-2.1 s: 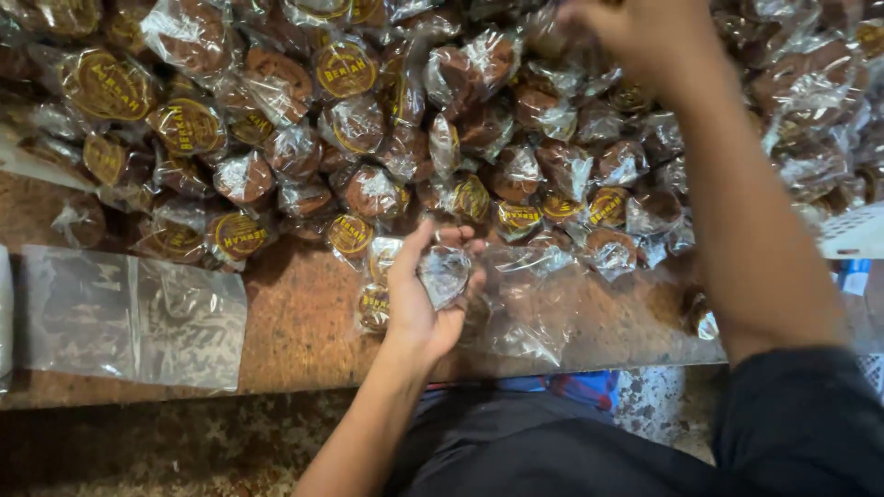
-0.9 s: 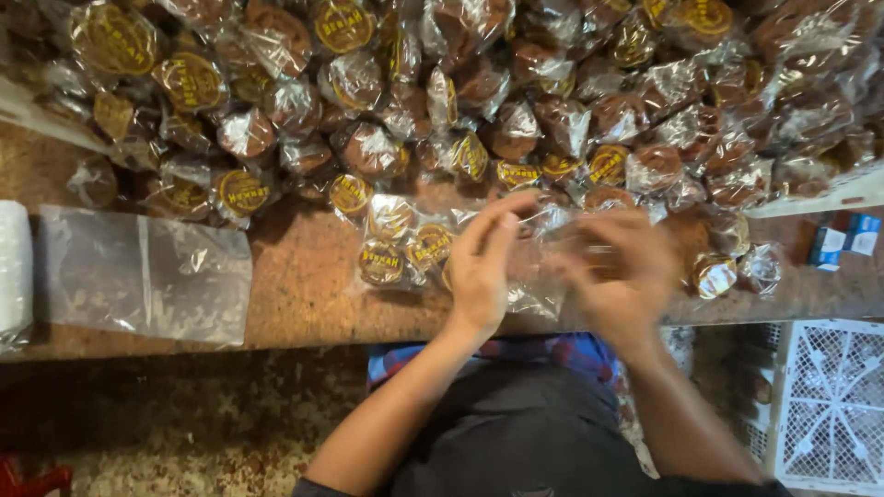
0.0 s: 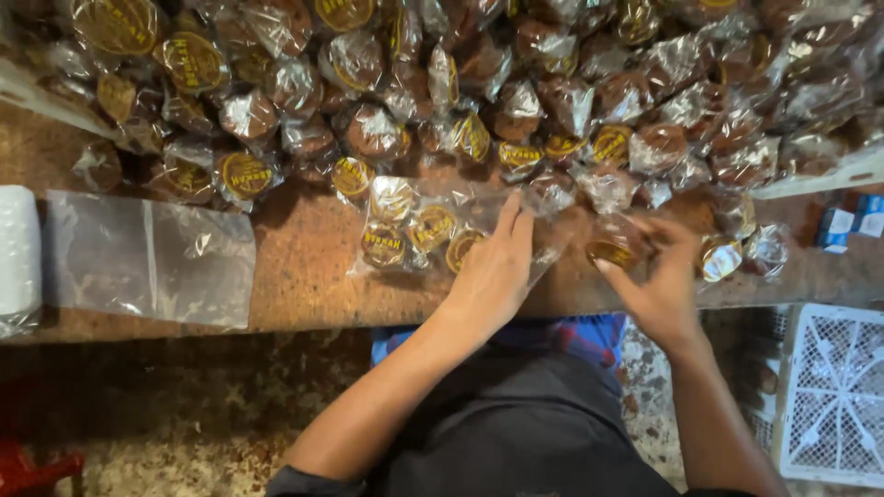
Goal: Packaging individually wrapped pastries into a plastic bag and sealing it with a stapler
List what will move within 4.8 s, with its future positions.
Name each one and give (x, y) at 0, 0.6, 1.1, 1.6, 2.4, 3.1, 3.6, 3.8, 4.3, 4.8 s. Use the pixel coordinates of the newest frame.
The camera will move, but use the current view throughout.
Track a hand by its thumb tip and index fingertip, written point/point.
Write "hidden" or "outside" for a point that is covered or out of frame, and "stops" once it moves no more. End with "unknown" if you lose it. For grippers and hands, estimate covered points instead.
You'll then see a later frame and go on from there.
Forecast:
clear plastic bag of pastries: (453, 237) (449, 225) (458, 238) (466, 239) (466, 232) (471, 243) (474, 237) stops
wrapped pastry with yellow label: (613, 251) (550, 243) (508, 232) hidden hidden hidden hidden hidden hidden hidden
left hand: (518, 263)/(527, 219) (512, 272)/(543, 192) (548, 306)/(578, 220) (501, 223)/(493, 170) (508, 242)/(498, 184) (504, 293)/(503, 197) (515, 290)/(506, 198) (516, 273)/(506, 198) (511, 297)/(508, 202) (503, 289)/(509, 200)
right hand: (602, 265)/(651, 222) (548, 260)/(539, 243) (552, 256)/(545, 232) (510, 240)/(531, 232) (508, 243)/(509, 224) (503, 233)/(509, 231) (517, 238)/(513, 238) (528, 231)/(531, 248) (528, 243)/(525, 253) (520, 246)/(509, 241)

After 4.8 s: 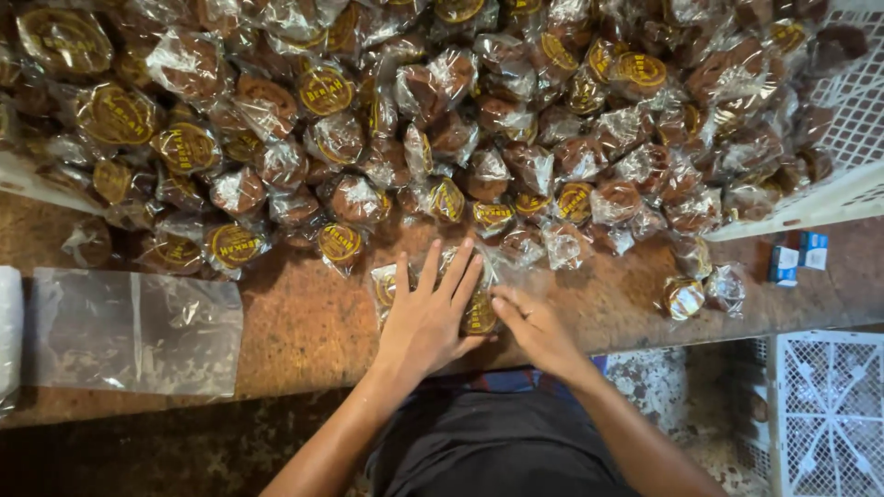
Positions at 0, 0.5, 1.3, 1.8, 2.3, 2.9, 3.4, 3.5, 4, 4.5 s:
clear plastic bag of pastries: (456, 293) (456, 295) (457, 289) (445, 296) (463, 278) (479, 288) (509, 285) (509, 290) (504, 270) (491, 294)
left hand: (480, 342)/(479, 259) (481, 346)/(480, 259) (506, 264)/(503, 258) (498, 267)/(504, 266) (463, 263)/(454, 237) (441, 278)/(460, 271) (448, 285)/(469, 275) (452, 280)/(471, 271) (451, 272)/(476, 278) (462, 291)/(490, 301)
right hand: (493, 300)/(483, 294) (489, 284)/(488, 259) (508, 285)/(503, 292) (467, 300)/(460, 297) (513, 283)/(504, 276) (530, 304)/(579, 276) (593, 287)/(597, 285) (570, 297)/(583, 269) (562, 259)/(579, 250) (503, 303)/(501, 302)

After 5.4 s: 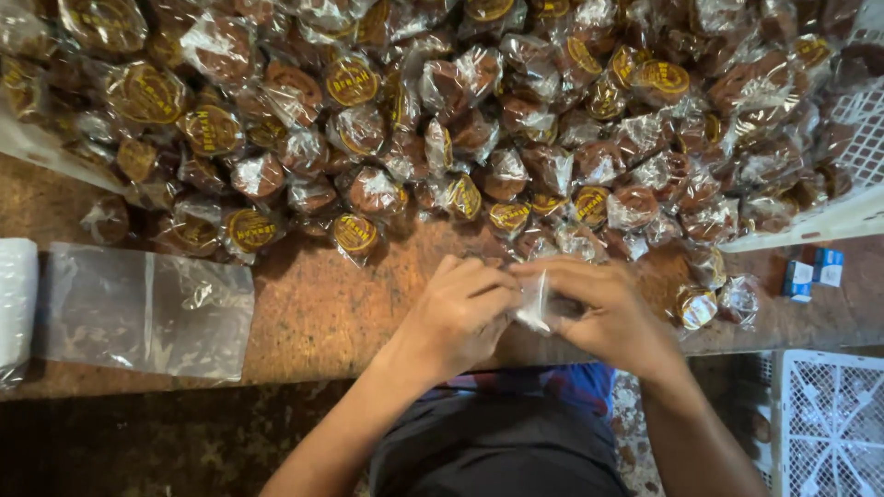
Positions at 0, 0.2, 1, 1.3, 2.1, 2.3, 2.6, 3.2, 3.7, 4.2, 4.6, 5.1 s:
clear plastic bag of pastries: (522, 301) (520, 291) (497, 284) (486, 278) (492, 288) (491, 273) stops
small metal stapler: hidden hidden hidden hidden hidden hidden hidden (602, 262) (546, 284) (536, 294) stops
left hand: (514, 301)/(511, 310) (518, 294)/(514, 296) (493, 281)/(489, 251) (500, 272)/(494, 250) (495, 271)/(492, 248) (505, 282)/(496, 262) (487, 276)/(480, 273) (490, 278)/(484, 272) (496, 284)/(490, 278) (496, 291)/(491, 281) (495, 285)/(496, 276) (503, 282)/(497, 280)
right hand: (531, 317)/(530, 282) (536, 296)/(550, 304) (515, 287)/(523, 282) (507, 259)/(523, 262) (516, 265)/(520, 267) (517, 263)/(519, 268) (592, 245)/(594, 235) (580, 274)/(585, 259) (514, 309)/(529, 271) (507, 313)/(512, 277) (502, 301)/(508, 268) (506, 293)/(508, 270)

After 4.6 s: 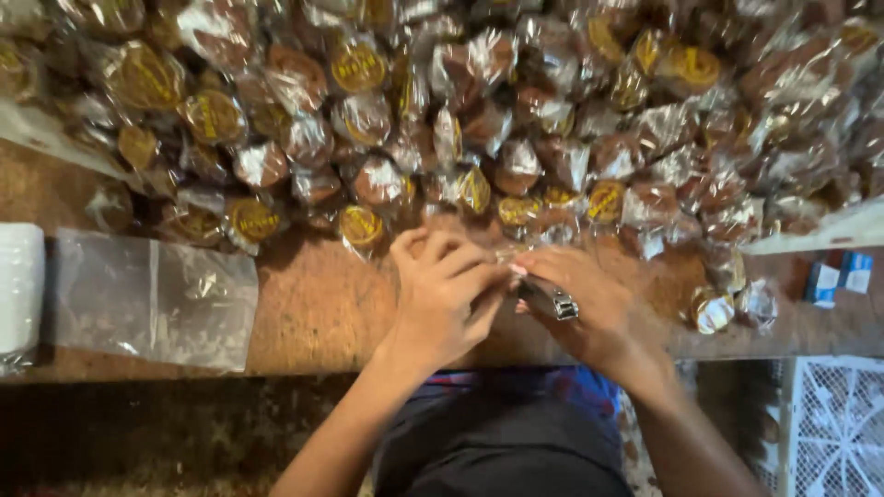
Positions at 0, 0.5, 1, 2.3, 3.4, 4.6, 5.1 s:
clear plastic bag of pastries: (495, 269) (499, 268) (487, 274) (480, 253) hidden hidden hidden
small metal stapler: (546, 295) (547, 291) (532, 300) (609, 270) (629, 277) stops
clear plastic bag: hidden hidden hidden hidden (173, 303) (340, 298) (336, 298)
spare clear plastic bags: (153, 300) (153, 300) (153, 300) (153, 300) (153, 300) (209, 316) (225, 318)
wrapped pastry with yellow label: hidden (602, 204) (602, 204) (602, 204) (602, 204) (576, 199) (509, 232)
wrapped pastry with yellow label: hidden (516, 214) (516, 214) (516, 214) (516, 214) (516, 214) (498, 199)
left hand: (503, 284)/(504, 274) (511, 280)/(505, 278) (485, 290)/(476, 271) (486, 266)/(453, 228) (252, 300)/(233, 299) (457, 276)/(446, 276) (426, 293)/(431, 273)
right hand: (510, 302)/(517, 268) (514, 292)/(517, 269) (497, 304)/(506, 275) (594, 286)/(624, 252) (511, 270)/(526, 236) (556, 209)/(593, 170) (490, 218)/(503, 173)

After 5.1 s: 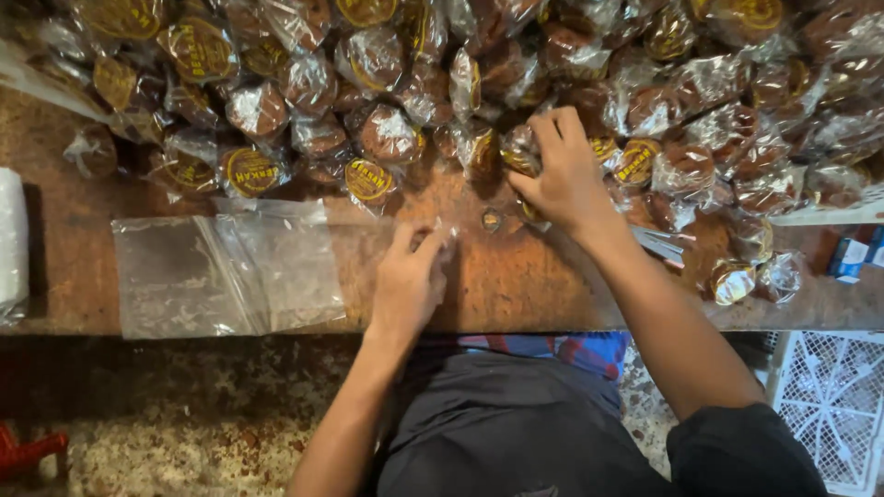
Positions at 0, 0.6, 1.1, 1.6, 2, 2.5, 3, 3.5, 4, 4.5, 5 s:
clear plastic bag: (345, 258) (355, 257) (392, 261) (408, 232) (420, 255) (432, 256) (432, 256) (438, 248) (435, 254) (440, 245) (441, 249)
wrapped pastry with yellow label: (532, 193) (538, 235) (512, 226) (520, 236) (496, 244) (482, 257) (482, 257) (482, 257) (482, 257) (456, 257) (452, 259)
wrapped pastry with yellow label: (479, 152) (479, 152) (479, 152) (479, 152) (479, 152) (495, 156) (564, 157) hidden hidden hidden hidden
wrapped pastry with yellow label: (522, 156) (556, 168) (556, 168) (556, 168) (556, 168) (537, 201) (589, 198) (546, 248) (572, 212) (479, 218) (455, 228)
left hand: (440, 256)/(446, 234) (429, 250)/(437, 227) (478, 255)/(486, 214) (489, 280)/(510, 191) (502, 254)/(497, 176) (499, 164)/(481, 151) (543, 143)/(549, 174) (488, 201)/(480, 182) (450, 210)/(459, 205) (460, 198)/(472, 190) (479, 189)/(490, 178)
right hand: (510, 177)/(530, 126) (534, 258)/(548, 222) (509, 250)/(522, 214) (506, 243)/(512, 211) (511, 252)/(493, 252) (525, 214)/(542, 175) (551, 210)/(576, 164) (542, 265)/(553, 219) (553, 235)/(566, 186) (467, 227)/(470, 198) (472, 225)/(471, 214)

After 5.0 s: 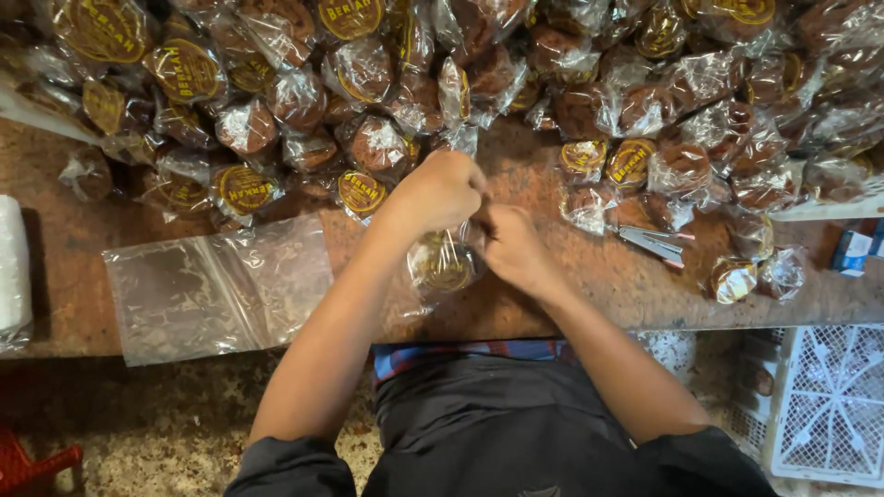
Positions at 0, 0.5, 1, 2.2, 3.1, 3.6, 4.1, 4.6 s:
clear plastic bag: (437, 260) (430, 267) (441, 242) (439, 229) (433, 235) (432, 234) (432, 248) (429, 241)
wrapped pastry with yellow label: (447, 269) (427, 275) (455, 263) hidden hidden hidden hidden hidden
wrapped pastry with yellow label: (449, 237) (430, 243) (442, 221) (439, 210) (434, 211) (432, 212) (427, 212) (421, 212)
wrapped pastry with yellow label: (583, 157) (583, 157) (583, 157) (583, 157) (575, 173) (571, 180) (562, 182) (551, 178)
left hand: (471, 198)/(482, 186) (486, 203)/(487, 202) (390, 216)/(377, 182) (453, 251)/(455, 192) (450, 250)/(449, 191) (450, 247)/(448, 192) (466, 253)/(482, 211) (480, 234)/(480, 228)
right hand: (467, 233)/(466, 223) (465, 239)/(453, 246) (489, 227)/(471, 222) (612, 152)/(632, 111) (532, 136)/(565, 115) (556, 202)/(571, 162) (553, 171)/(573, 141) (533, 221)/(554, 156)

